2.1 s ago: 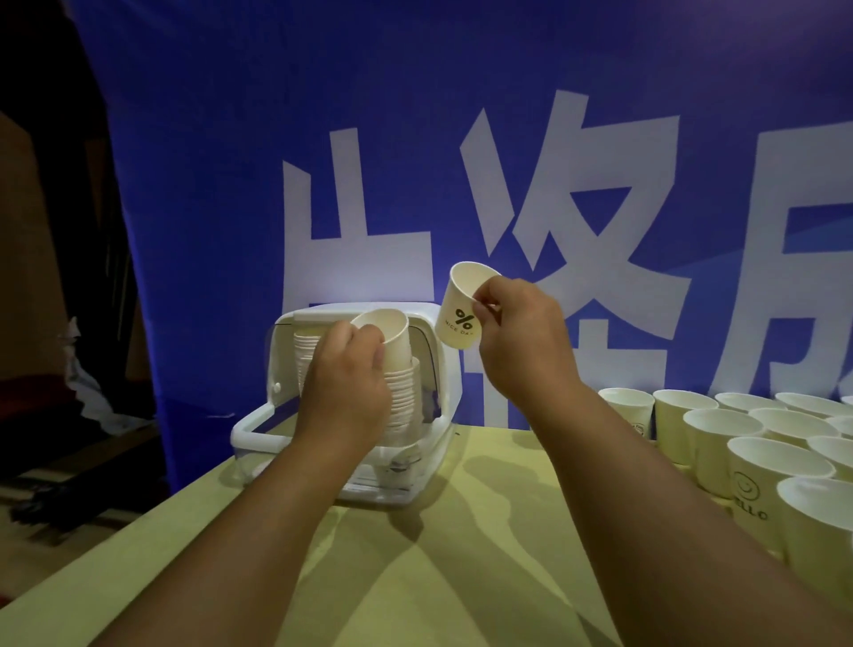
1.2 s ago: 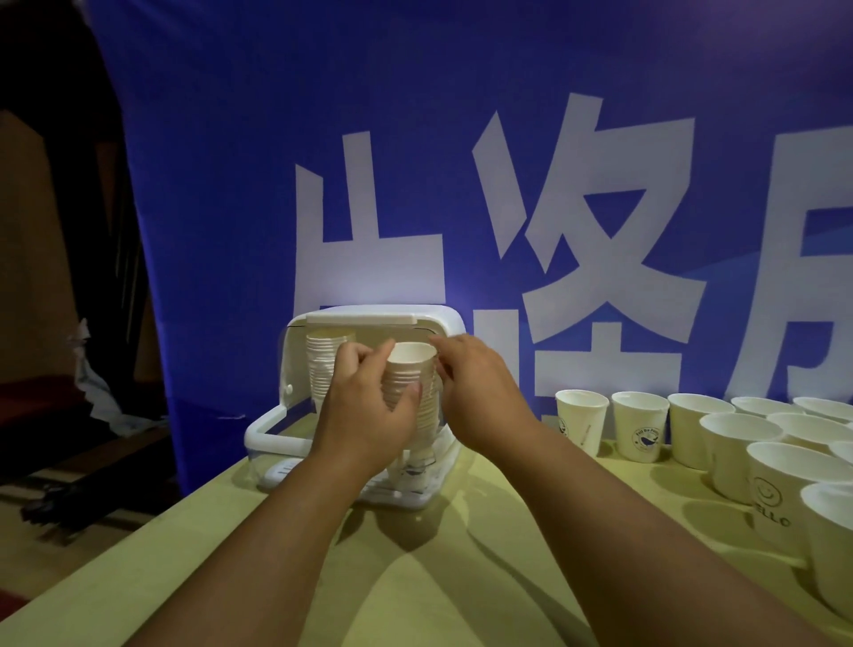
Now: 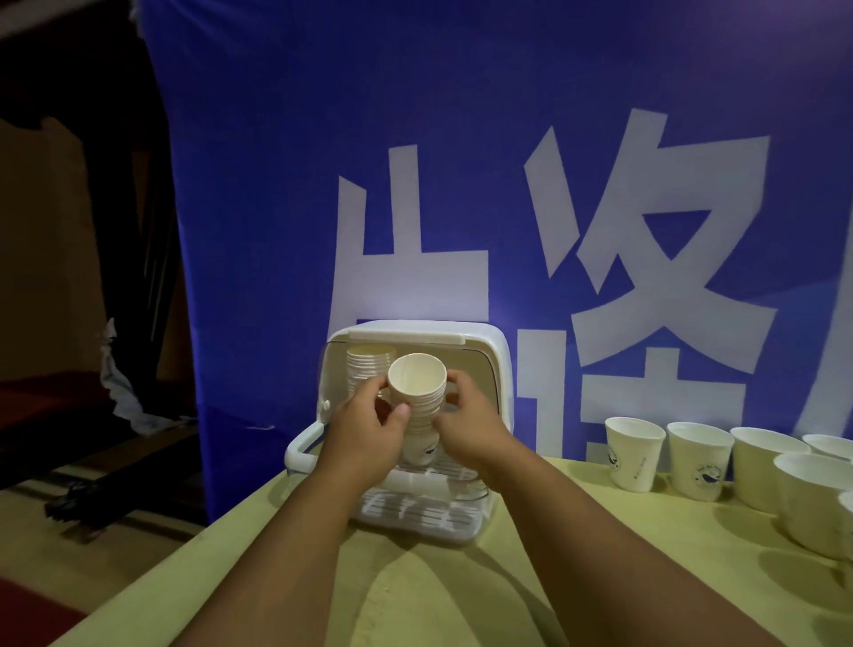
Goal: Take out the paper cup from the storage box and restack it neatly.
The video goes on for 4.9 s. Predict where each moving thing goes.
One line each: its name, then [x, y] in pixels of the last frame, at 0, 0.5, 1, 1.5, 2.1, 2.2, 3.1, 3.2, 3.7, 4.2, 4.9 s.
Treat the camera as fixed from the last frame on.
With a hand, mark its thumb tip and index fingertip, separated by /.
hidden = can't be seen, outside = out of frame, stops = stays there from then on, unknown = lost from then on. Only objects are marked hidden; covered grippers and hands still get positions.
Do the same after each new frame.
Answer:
white printed paper cup: [633, 452] [633, 452] [633, 452] [633, 452] [641, 451] [647, 455] [479, 415] [461, 430] [456, 497] stops
paper cup with whale logo: [698, 460] [698, 460] [698, 460] [698, 460] [695, 445] [693, 445] [583, 367] [558, 365] [484, 407] [462, 421] [454, 458]
left hand: [403, 401]/[395, 376] [405, 412]/[411, 389] [414, 411]/[416, 422] [579, 458]/[574, 463] [629, 473]/[634, 461] [625, 469]/[631, 469] [455, 412]/[457, 422] [445, 421]/[446, 423] [441, 462]/[453, 459] [422, 445]/[426, 398] [422, 451]/[426, 427]
right hand: [423, 413]/[433, 369] [440, 422]/[423, 386] [473, 406]/[455, 406] [637, 459]/[635, 448] [682, 475]/[688, 451] [685, 461]/[683, 453] [603, 357]/[603, 347] [585, 352]/[585, 339] [500, 409]/[496, 397] [486, 437]/[478, 419] [479, 482]/[461, 440]

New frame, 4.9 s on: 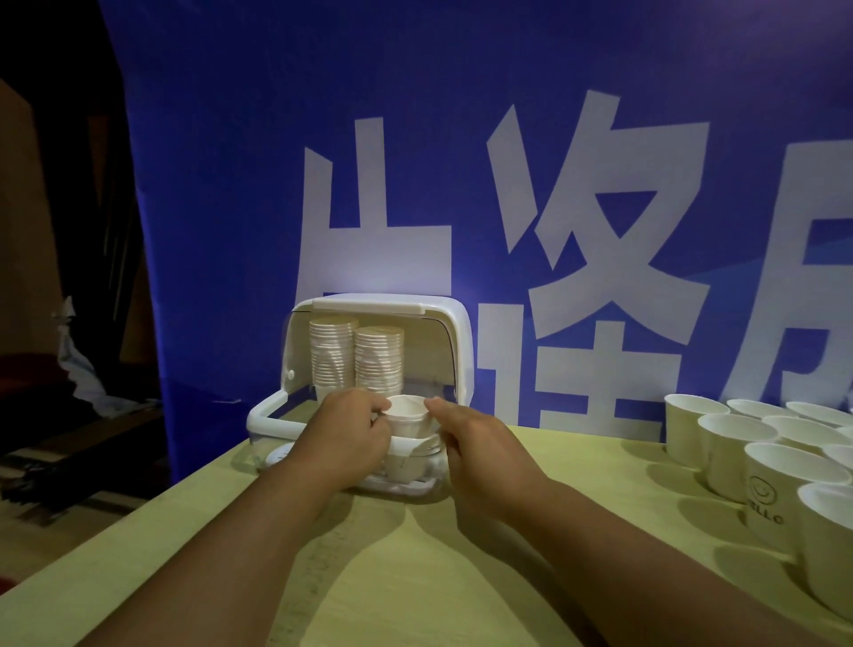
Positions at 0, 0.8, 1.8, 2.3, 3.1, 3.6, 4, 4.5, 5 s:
white paper cup with small print: outside outside outside [616, 450] [401, 385] [414, 414] hidden hidden hidden
paper cup with HELLO smiley: hidden outside outside [753, 484] [466, 337] [420, 349] [418, 378] [413, 400] [414, 407]
left hand: [380, 414]/[386, 393] [515, 457]/[520, 467] outside [596, 442]/[589, 458] [384, 382]/[388, 396] [408, 411]/[393, 375] [411, 415]/[396, 345] [406, 418]/[396, 363] [403, 409]/[404, 394]
right hand: [432, 441]/[417, 403] [659, 504]/[646, 503] outside [757, 466]/[757, 452] [484, 330]/[488, 321] [441, 356]/[440, 350] [429, 378]/[428, 367] [432, 395]/[432, 386] [445, 403]/[446, 393]

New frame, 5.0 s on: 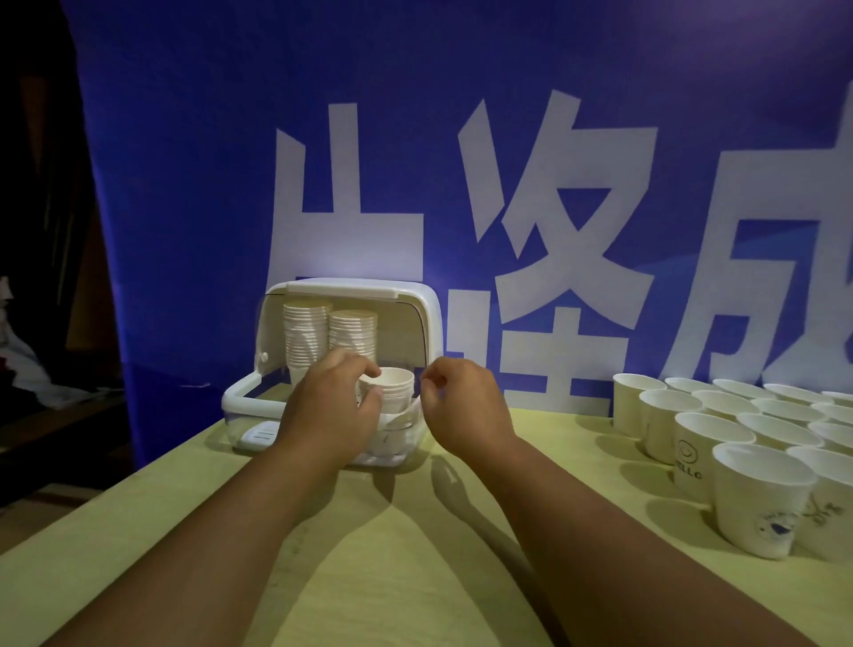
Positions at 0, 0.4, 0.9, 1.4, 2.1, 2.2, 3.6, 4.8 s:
paper cup with whale logo: [761, 499] [761, 499] [761, 499] [741, 490] [477, 355] [431, 352] [386, 389] hidden
paper cup with doodle print: [825, 500] [825, 500] [825, 485] [825, 469] [606, 397] [561, 377] [398, 337] [384, 377]
left hand: [377, 387]/[378, 373] [483, 411]/[473, 423] [712, 491]/[737, 426] [720, 504]/[741, 493] [447, 331]/[440, 353] [406, 333]/[402, 356] [397, 393]/[364, 332] [489, 412]/[479, 406]
right hand: [417, 381]/[418, 372] [521, 428]/[516, 425] [760, 436]/[757, 409] [772, 462]/[786, 425] [615, 360]/[612, 348] [572, 344]/[567, 334] [415, 329]/[412, 322] [550, 403]/[555, 411]

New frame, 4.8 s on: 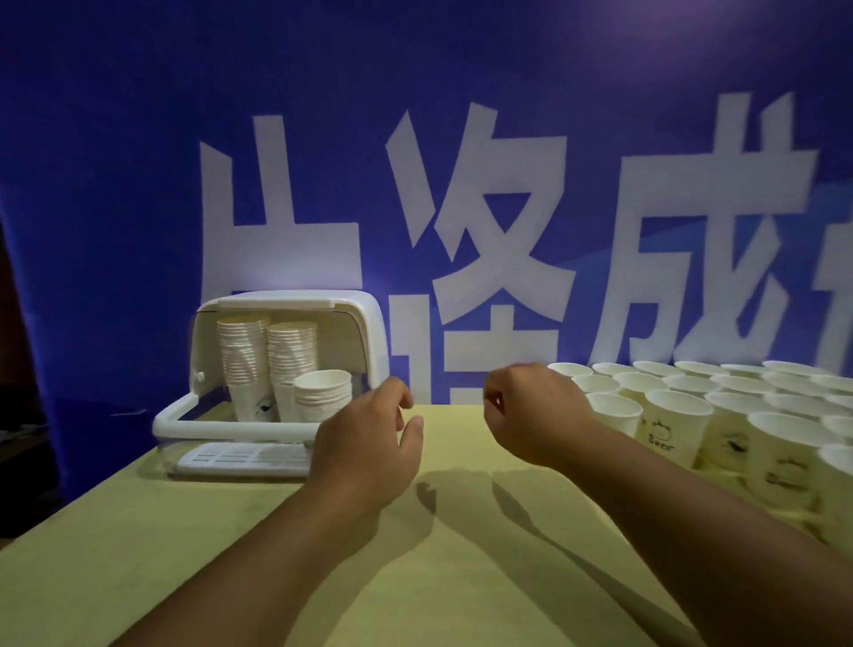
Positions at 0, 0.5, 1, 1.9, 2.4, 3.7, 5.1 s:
paper cup with HELLO smiley: [614, 415] [614, 415] [596, 420] [330, 332] [316, 372] hidden hidden
paper cup with Bear print: [674, 426] hidden hidden [443, 336] [360, 317] [326, 379] [323, 378]
paper cup with whale logo: [594, 387] [594, 387] [594, 387] [594, 387] [594, 387] [594, 387] [586, 407]
paper cup with black lettering: hidden hidden hidden [634, 406] [634, 406] [634, 406] [657, 395]
left hand: [423, 411]/[412, 406] [598, 461]/[596, 391] [583, 426]/[583, 422] [305, 340]/[308, 347] [295, 378]/[304, 378] [302, 383]/[302, 365] [562, 418]/[569, 409]
right hand: [481, 397]/[486, 404] [621, 388]/[634, 367] [622, 379]/[628, 386] [453, 341]/[450, 337] [379, 313]/[379, 305] [340, 407]/[331, 370] [610, 422]/[631, 384]

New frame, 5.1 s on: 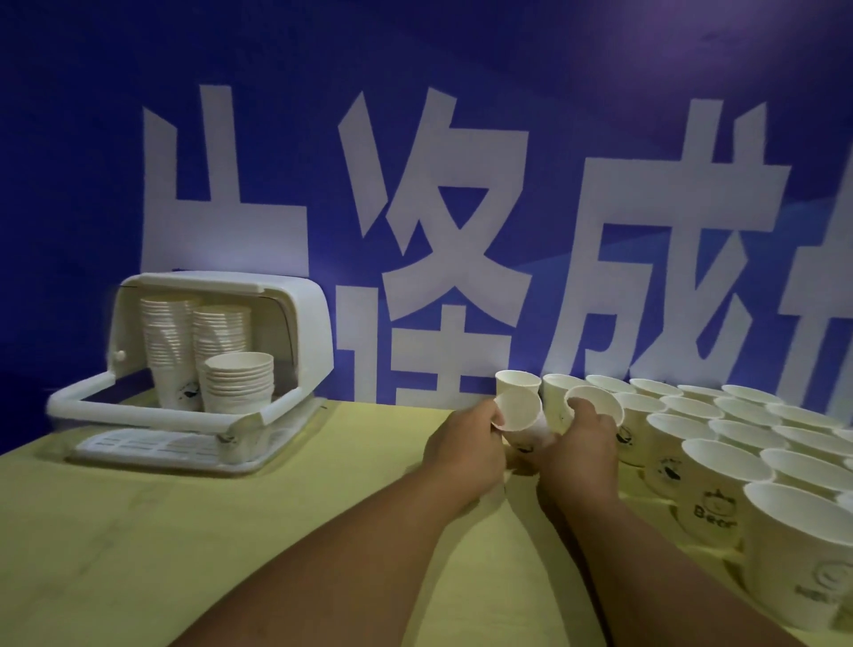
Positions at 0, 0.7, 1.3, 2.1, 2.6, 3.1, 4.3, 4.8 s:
paper cup with whale logo: [521, 419] [315, 332] [218, 332] [235, 375] hidden hidden hidden hidden
paper cup with black lettering: [592, 412] [417, 369] [314, 308] [244, 321] [240, 329] [238, 341] [238, 356] [238, 356]
left hand: [496, 429]/[502, 420] [291, 332]/[287, 345] [204, 330]/[203, 344] [250, 385]/[199, 308] [248, 379]/[205, 287] [243, 376]/[214, 309] [401, 412]/[398, 420] [502, 443]/[512, 367]
right hand: [546, 437]/[573, 398] [423, 370]/[427, 360] [334, 300]/[340, 296] [263, 333]/[264, 321] [254, 338]/[249, 302] [256, 360]/[255, 305] [507, 390]/[499, 385] [541, 428]/[562, 376]

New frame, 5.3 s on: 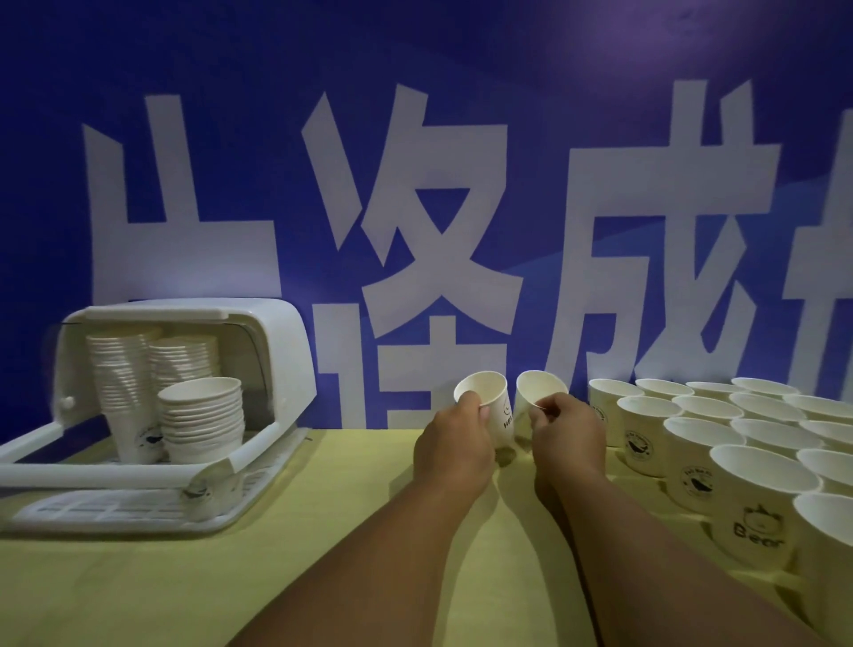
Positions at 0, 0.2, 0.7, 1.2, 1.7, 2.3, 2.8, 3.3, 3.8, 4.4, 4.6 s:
paper cup with HELLO smiley: [486, 407] [465, 400] [332, 382] [169, 336] [198, 390] hidden hidden hidden hidden hidden hidden
paper cup with small lettering: [537, 402] [510, 399] [398, 371] [290, 327] [248, 322] [200, 360] [203, 387] stops
paper cup with HELLO smiley: [829, 560] [829, 560] [829, 560] [829, 560] [829, 560] [829, 560] [829, 560] [829, 560] [829, 560] [829, 560] [794, 553]
left hand: [482, 404]/[474, 399] [459, 392]/[447, 386] [317, 390]/[310, 408] [142, 354]/[149, 371] [197, 396]/[189, 395] [217, 409]/[157, 313] [177, 393]/[178, 367] [246, 417]/[229, 428] [487, 517]/[475, 543] outside outside
right hand: [536, 409]/[536, 405] [513, 396]/[513, 397] [406, 367]/[408, 355] [313, 313]/[315, 311] [271, 306]/[279, 298] [226, 367]/[212, 359] [218, 399]/[215, 373] [307, 408]/[308, 403] [574, 519]/[578, 519] outside outside

